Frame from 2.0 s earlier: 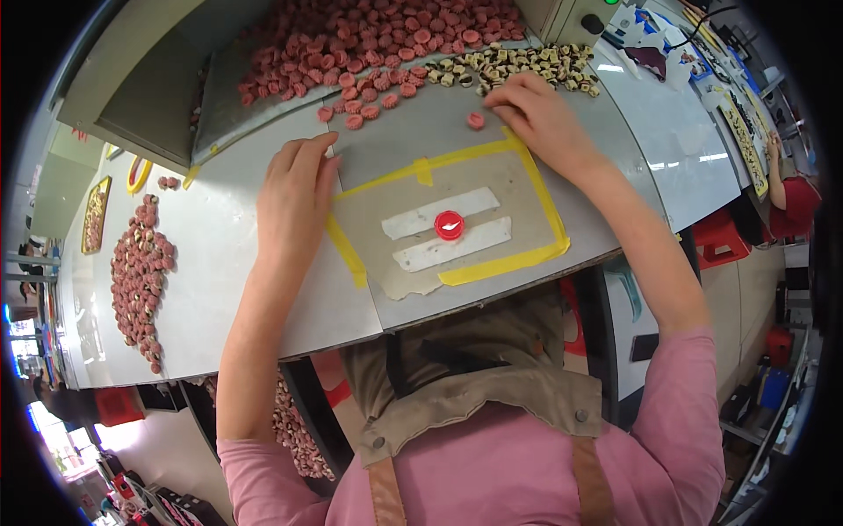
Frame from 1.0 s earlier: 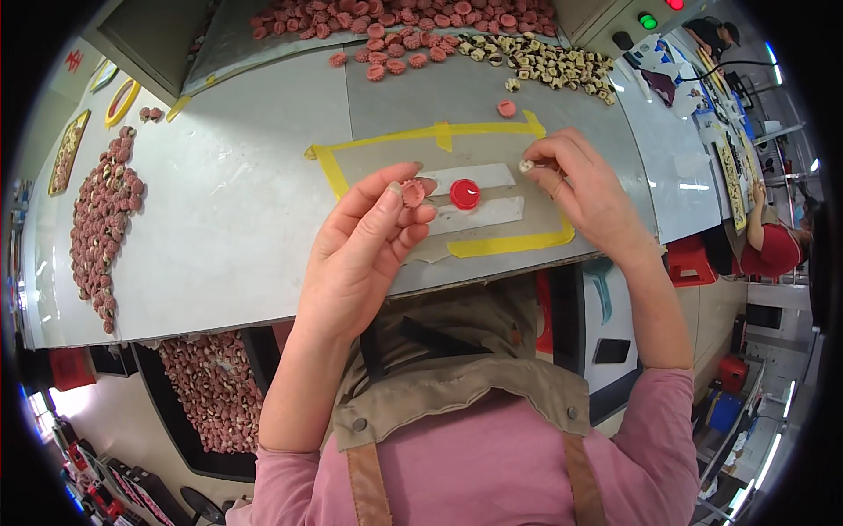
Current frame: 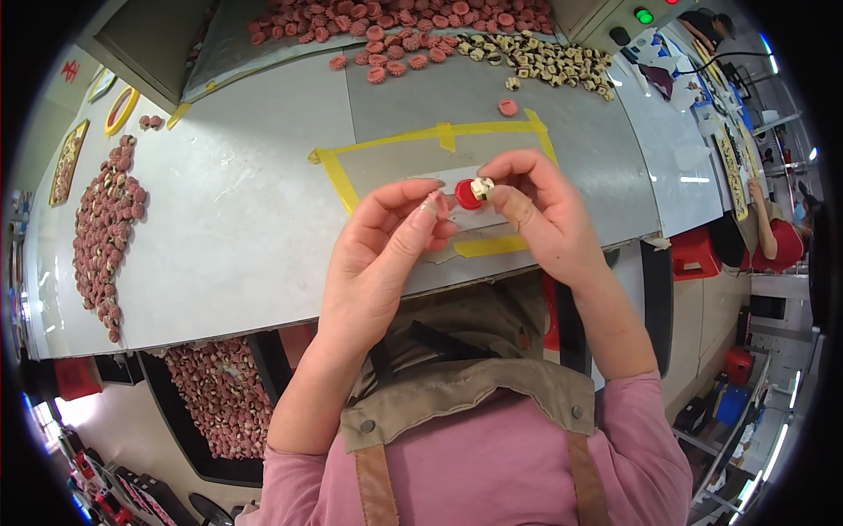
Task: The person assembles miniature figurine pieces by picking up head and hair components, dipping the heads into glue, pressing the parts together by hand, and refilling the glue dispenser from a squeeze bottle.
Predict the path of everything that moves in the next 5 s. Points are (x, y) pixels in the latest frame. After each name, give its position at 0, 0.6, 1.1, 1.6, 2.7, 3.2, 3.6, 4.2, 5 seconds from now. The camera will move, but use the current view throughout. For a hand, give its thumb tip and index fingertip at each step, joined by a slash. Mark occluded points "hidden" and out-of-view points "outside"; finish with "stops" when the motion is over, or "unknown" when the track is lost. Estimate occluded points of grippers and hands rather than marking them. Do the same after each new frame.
pink figurine hair piece: (439, 205) (452, 217) (462, 226) hidden hidden hidden hidden hidden hidden
cream and black figurine head: (481, 188) (461, 215) (475, 230) hidden hidden hidden hidden hidden hidden
cream and black figurine head: hidden hidden hidden hidden (542, 165) (536, 164) (495, 187) (472, 192) (471, 198)
left hand: (422, 208)/(432, 183) (444, 218)/(447, 194) (480, 242)/(441, 169) (328, 199)/(331, 164) (383, 137)/(380, 123) (418, 196)/(427, 166) (406, 202)/(417, 168) (405, 208)/(413, 171) (410, 207)/(423, 184)
right hand: (487, 198)/(480, 181) (459, 236)/(469, 203) (456, 246)/(462, 211) (535, 184)/(535, 150) (551, 176)/(545, 160) (547, 169)/(541, 155) (512, 192)/(508, 176) (480, 200)/(486, 186) (482, 204)/(477, 182)

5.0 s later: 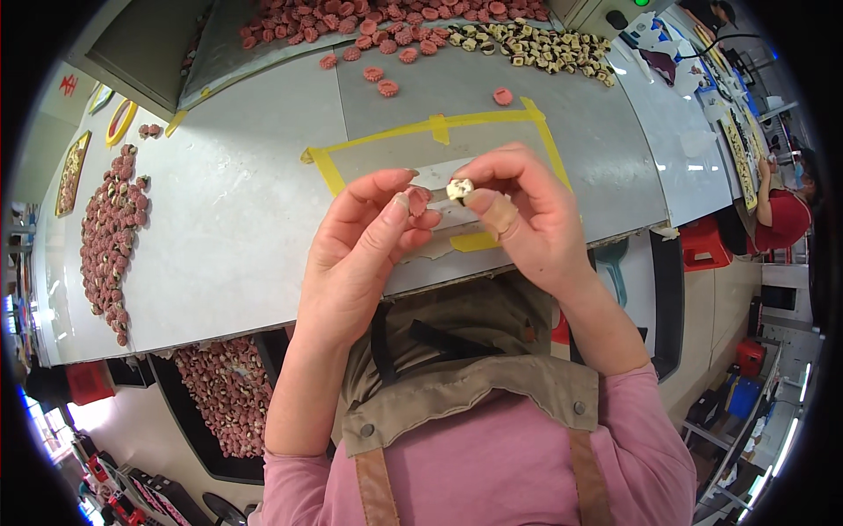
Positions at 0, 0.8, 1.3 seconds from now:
pink figurine hair piece: (416, 201) (428, 210) (435, 216)
cream and black figurine head: (460, 191) (443, 218) (446, 216)
left hand: (394, 203)/(410, 179) (420, 224)/(396, 165) (442, 233)/(416, 179)
right hand: (472, 197)/(465, 174) (444, 234)/(436, 191) (451, 230)/(448, 204)

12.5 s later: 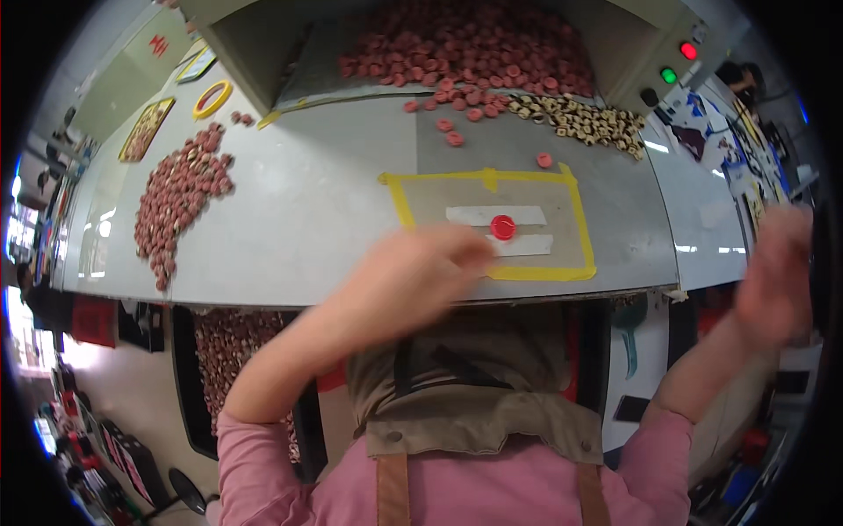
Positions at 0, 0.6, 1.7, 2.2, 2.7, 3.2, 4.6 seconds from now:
pink figurine hair piece: (454, 138) (453, 135) (458, 121) (463, 120) (464, 121) (465, 121) (487, 192)
pile of cream and black figurine heads: (584, 121) (576, 119) (594, 119) (593, 135) stops
left hand: (478, 279)/(485, 262) (450, 150)/(453, 132) (454, 143)/(459, 126) (456, 144)/(462, 127) unknown

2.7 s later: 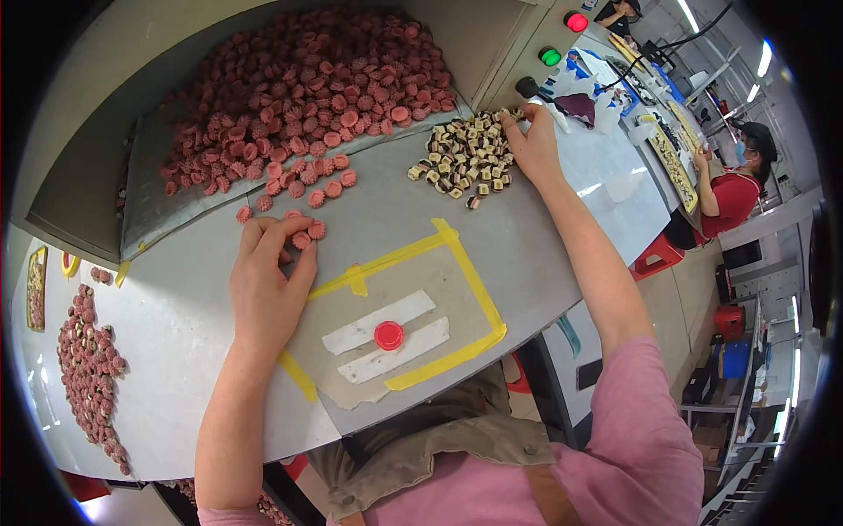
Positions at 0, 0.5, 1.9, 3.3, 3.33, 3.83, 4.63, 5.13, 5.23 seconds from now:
pink figurine hair piece: (303, 239) (305, 238) (354, 361) (331, 364) (331, 363) (323, 371) (325, 378) (364, 375) (365, 374)
cream and black figurine head: hidden hidden (461, 258) (451, 258) (452, 258) (454, 257) (389, 333) (401, 331) (389, 344)
right hand: (500, 117)/(523, 108) (495, 124)/(506, 114) (455, 272)/(456, 251) (464, 263)/(455, 250) (465, 262)/(456, 249) (466, 261)/(458, 246) (402, 338)/(393, 326) (410, 337)/(396, 318) (401, 349)/(389, 330)

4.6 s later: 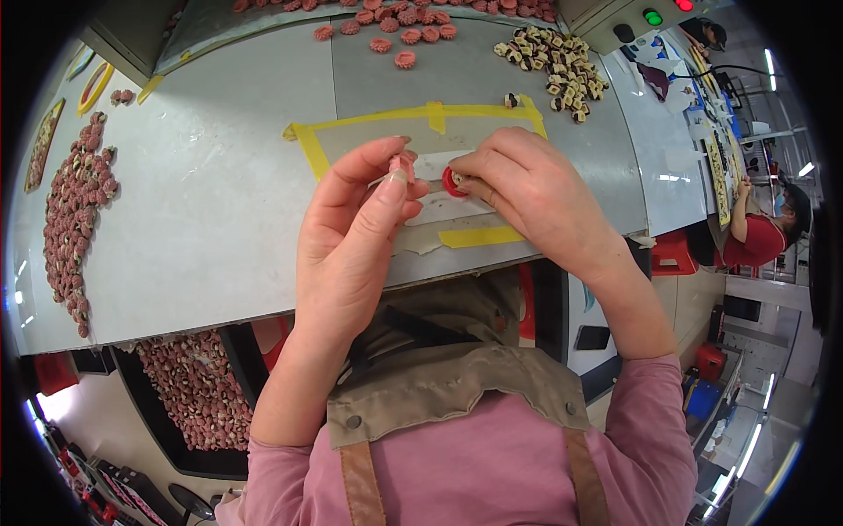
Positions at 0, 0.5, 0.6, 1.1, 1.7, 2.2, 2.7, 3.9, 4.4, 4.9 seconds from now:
pink figurine hair piece: (400, 168) (448, 180) (450, 178) hidden hidden hidden hidden hidden hidden hidden
cream and black figurine head: (458, 179) (484, 169) (468, 178) (477, 189) (496, 211) (483, 210) hidden hidden hidden hidden
pink figurine hair piece: (406, 59) (406, 59) (406, 59) (406, 59) (406, 59) (406, 59) (406, 59) (345, 127) (407, 174) (407, 178)
cream and black figurine head: (511, 100) (511, 100) (511, 100) (511, 100) (511, 100) (511, 100) (511, 100) hidden (520, 148) (462, 185)
left hand: (389, 180)/(395, 140) (433, 189)/(435, 157) (441, 190)/(443, 158) (453, 203)/(454, 170) (482, 219)/(452, 148) (481, 225)/(467, 163) (113, 182)/(108, 175) (356, 116)/(368, 104) (394, 170)/(413, 136) (389, 180)/(409, 145)
right hand: (470, 190)/(466, 171) (493, 179)/(482, 154) (480, 188)/(473, 163) (476, 208)/(481, 180) (478, 233)/(482, 188) (467, 222)/(472, 184) (525, 193)/(527, 162) (535, 155)/(528, 141) (537, 157)/(537, 141) (485, 187)/(474, 167)

